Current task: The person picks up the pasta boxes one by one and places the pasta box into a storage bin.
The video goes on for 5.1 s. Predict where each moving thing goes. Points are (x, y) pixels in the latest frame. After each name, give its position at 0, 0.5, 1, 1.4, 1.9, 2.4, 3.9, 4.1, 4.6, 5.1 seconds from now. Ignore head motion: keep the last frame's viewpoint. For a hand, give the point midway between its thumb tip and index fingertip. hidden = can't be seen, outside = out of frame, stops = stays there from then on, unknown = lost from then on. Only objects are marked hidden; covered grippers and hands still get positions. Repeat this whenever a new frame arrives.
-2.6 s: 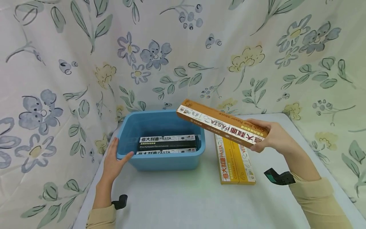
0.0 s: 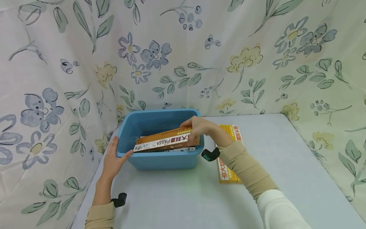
brown and white pasta box: (166, 141) (165, 144) (162, 146) (159, 146) (159, 145) (164, 148) stops
right hand: (183, 136) (177, 139) (173, 141) (168, 141) (169, 141) (176, 143) (249, 164) (242, 170) (241, 173) (253, 176)

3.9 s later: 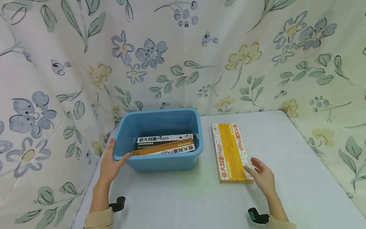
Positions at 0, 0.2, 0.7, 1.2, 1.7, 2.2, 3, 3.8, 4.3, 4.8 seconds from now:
yellow and white pasta box: (240, 152) (240, 152) (240, 150) (243, 154) (244, 154) (249, 147) (246, 127) (219, 119) (203, 117) (188, 120)
right hand: (248, 163) (242, 169) (241, 172) (253, 175) (257, 173) (262, 165) (263, 146) (242, 134) (228, 128) (211, 122)

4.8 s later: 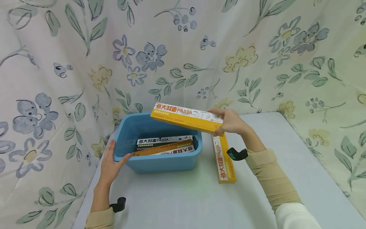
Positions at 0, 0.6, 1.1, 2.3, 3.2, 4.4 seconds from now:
yellow and white pasta box: (188, 119) (171, 125) (170, 130) (164, 132) (159, 132) (163, 137)
right hand: (210, 123) (190, 123) (181, 125) (176, 127) (171, 128) (177, 120)

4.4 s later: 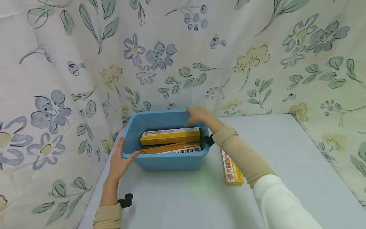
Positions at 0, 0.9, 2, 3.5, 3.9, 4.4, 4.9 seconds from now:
yellow and white pasta box: (230, 162) (230, 162) (231, 151) (234, 151) (236, 149) (242, 144) (244, 140)
right hand: (185, 119) (233, 123) (235, 175) (241, 172) (244, 171) (250, 167) (253, 163)

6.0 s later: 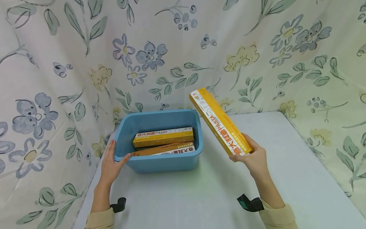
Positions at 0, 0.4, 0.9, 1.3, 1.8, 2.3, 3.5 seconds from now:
yellow and white pasta box: (220, 122) (204, 117) (190, 116) (178, 124) (168, 138) (162, 142) hidden
right hand: (237, 145) (224, 137) (212, 131) (201, 130) (189, 136) (179, 138) unknown

